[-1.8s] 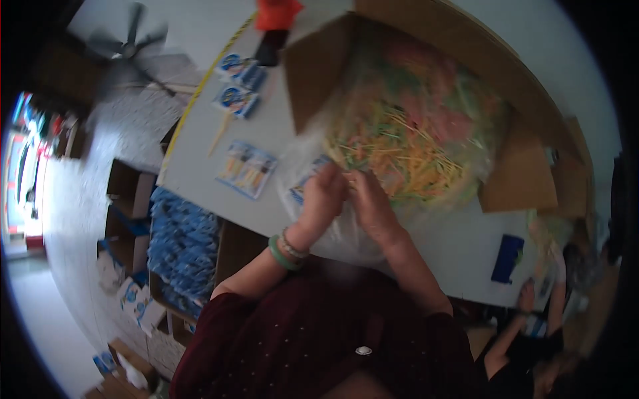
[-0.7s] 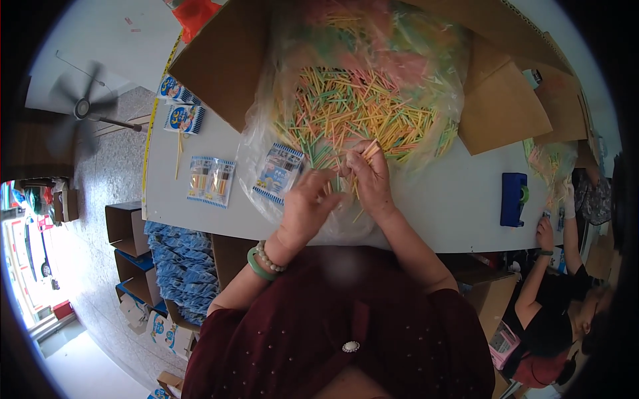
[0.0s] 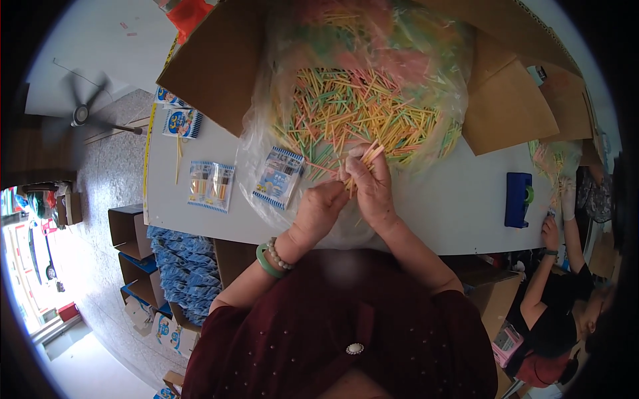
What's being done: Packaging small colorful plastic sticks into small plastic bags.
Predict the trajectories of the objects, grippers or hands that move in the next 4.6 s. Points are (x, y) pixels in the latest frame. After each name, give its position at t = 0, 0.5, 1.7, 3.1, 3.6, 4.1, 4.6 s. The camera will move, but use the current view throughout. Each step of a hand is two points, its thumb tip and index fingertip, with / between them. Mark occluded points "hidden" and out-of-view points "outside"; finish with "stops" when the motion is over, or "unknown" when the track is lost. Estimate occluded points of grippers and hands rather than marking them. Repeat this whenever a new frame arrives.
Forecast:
bunch of colorful plastic sticks: (363, 164) (347, 185) (353, 181) hidden (357, 179) (362, 172) (370, 164)
small blue-edged plastic bag: (279, 177) (279, 177) (279, 177) (310, 150) (329, 181) (328, 180) (332, 191)
left hand: (352, 199)/(340, 201) (337, 187)/(334, 173) (328, 178)/(334, 180) (281, 168)/(277, 156) (323, 174)/(319, 184) (321, 186)/(318, 184) (326, 194)/(319, 193)
right hand: (350, 161)/(353, 157) (336, 186)/(337, 177) (337, 183)/(340, 177) (357, 168)/(353, 158) (331, 179)/(335, 176) (338, 176)/(338, 168) (384, 125)/(374, 123)

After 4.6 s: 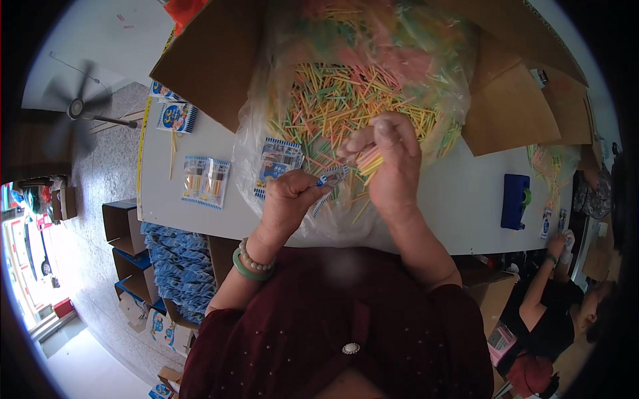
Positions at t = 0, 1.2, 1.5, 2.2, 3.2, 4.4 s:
bunch of colorful plastic sticks: (369, 163) (357, 174) (359, 183) (351, 191) hidden (211, 193)
small blue-edged plastic bag: (329, 188) (345, 204) (337, 207) (339, 200) (334, 198) (211, 187)
left hand: (323, 191)/(315, 191) (348, 202)/(341, 205) (342, 195)/(340, 198) (343, 196)/(341, 196) (326, 196)/(331, 188) (310, 188)/(314, 177)
right hand: (385, 124)/(374, 121) (375, 146)/(369, 151) (379, 163)/(375, 167) (355, 165)/(347, 166) (332, 197)/(334, 192) (346, 121)/(340, 108)

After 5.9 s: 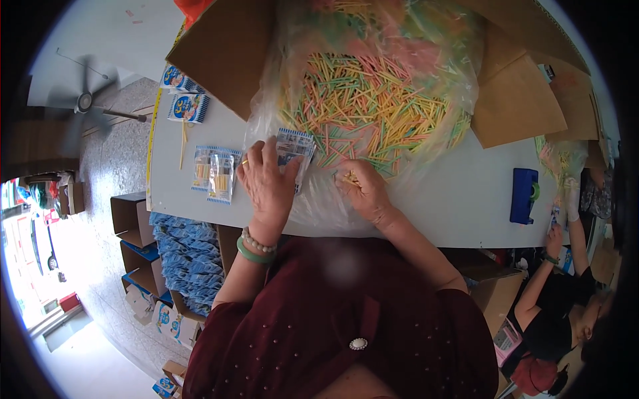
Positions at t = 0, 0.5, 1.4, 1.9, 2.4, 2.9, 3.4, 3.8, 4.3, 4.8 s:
bunch of colorful plastic sticks: (347, 179) (346, 183) (343, 179) (343, 179) (348, 179) (354, 179) (352, 158) (357, 168) hidden hidden
small blue-edged plastic bag: (294, 156) (294, 156) (289, 162) (290, 168) (327, 176) (325, 183) (343, 194) (346, 194) (335, 177) (331, 185)
left hand: (293, 161)/(275, 145) (339, 179)/(334, 179) (286, 156)/(269, 162) (292, 174)/(293, 158) (328, 177)/(313, 185) (325, 183)/(308, 186) (346, 191)/(332, 196) (351, 193)/(335, 198) (338, 176)/(343, 173) (318, 192)/(328, 177)
right hand: (338, 181)/(343, 169) (339, 186)/(339, 178) (347, 171)/(345, 168) (346, 166)/(342, 152) (341, 180)/(342, 166) (354, 166)/(354, 165) (368, 136)/(363, 139) (372, 143)/(366, 145) (342, 176)/(337, 157) (348, 187)/(345, 175)

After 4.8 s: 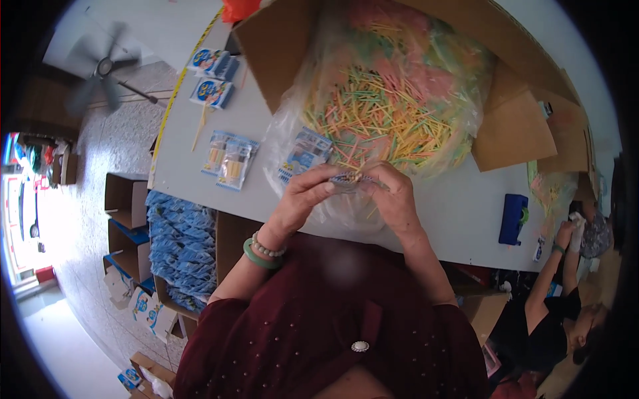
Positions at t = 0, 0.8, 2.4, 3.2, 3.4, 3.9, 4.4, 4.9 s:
small blue-edged plastic bag: (349, 183) (237, 144) (234, 157) stops
bunch of colorful plastic sticks: hidden hidden hidden (356, 175) (353, 178) (366, 161) (382, 166) (373, 185)
left hand: (336, 188)/(346, 176) (248, 143)/(241, 134) (353, 184)/(358, 160) (335, 208)/(345, 199) (335, 209)/(343, 203) (336, 213)/(343, 210) (343, 192)/(348, 176) (366, 189)/(378, 165)
right hand: (363, 188)/(362, 177) (390, 174)/(384, 165) (342, 186)/(342, 176) (349, 188)/(368, 173) (351, 189)/(367, 179) (362, 171)/(369, 167) (369, 166)/(371, 155) (361, 181)/(364, 167)

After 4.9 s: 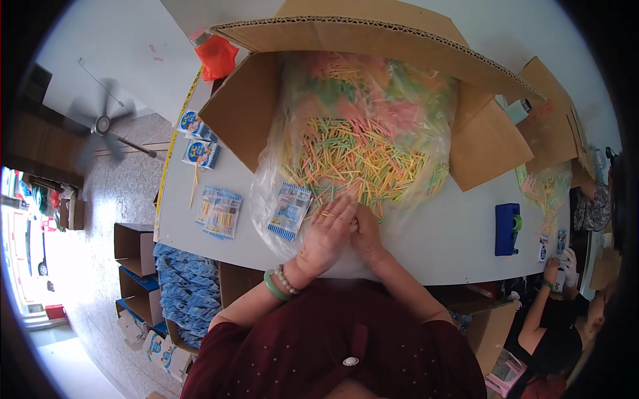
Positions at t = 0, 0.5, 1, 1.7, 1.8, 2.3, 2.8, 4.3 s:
bunch of colorful plastic sticks: (354, 223) (345, 220) (354, 223) (347, 218) (351, 219) (351, 211) (352, 201) (341, 216)
small blue-edged plastic bag: (290, 210) (290, 210) (289, 210) (327, 215) (330, 220) (328, 223) (339, 229) (335, 229)
left hand: (346, 229)/(353, 205) (295, 211)/(274, 188) (290, 203)/(275, 202) (321, 213)/(322, 217) (327, 216)/(322, 223) (323, 220)/(315, 225) (335, 225)/(337, 224) (334, 222)/(338, 222)
right hand: (342, 221)/(344, 208) (345, 215)/(346, 208) (341, 222)/(345, 212) (335, 217)/(336, 205) (336, 219)/(338, 207) (341, 215)/(340, 209) (363, 176)/(360, 180) (350, 193)/(343, 201)

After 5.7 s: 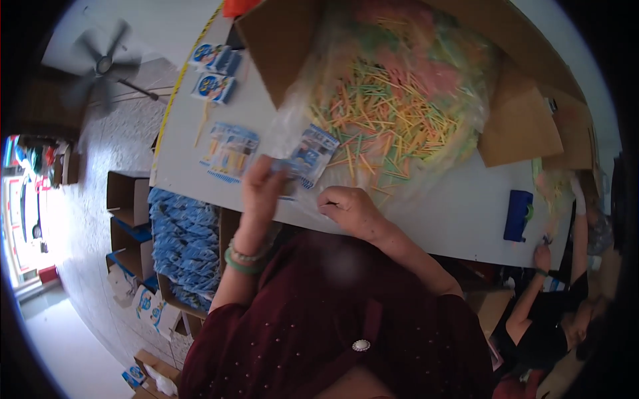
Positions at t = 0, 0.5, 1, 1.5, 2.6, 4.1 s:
small blue-edged plastic bag: (288, 178) (239, 163) stops
left hand: (284, 173)/(283, 174) (302, 169)/(311, 160) (367, 211)/(377, 210) (365, 215)/(378, 212) (355, 169)/(357, 145) (294, 149)/(293, 136)
right hand: (325, 207)/(324, 201) (412, 157)/(406, 145) (416, 146)/(407, 129) (417, 136)/(413, 129) (367, 165)/(365, 154) (358, 162)/(357, 154)

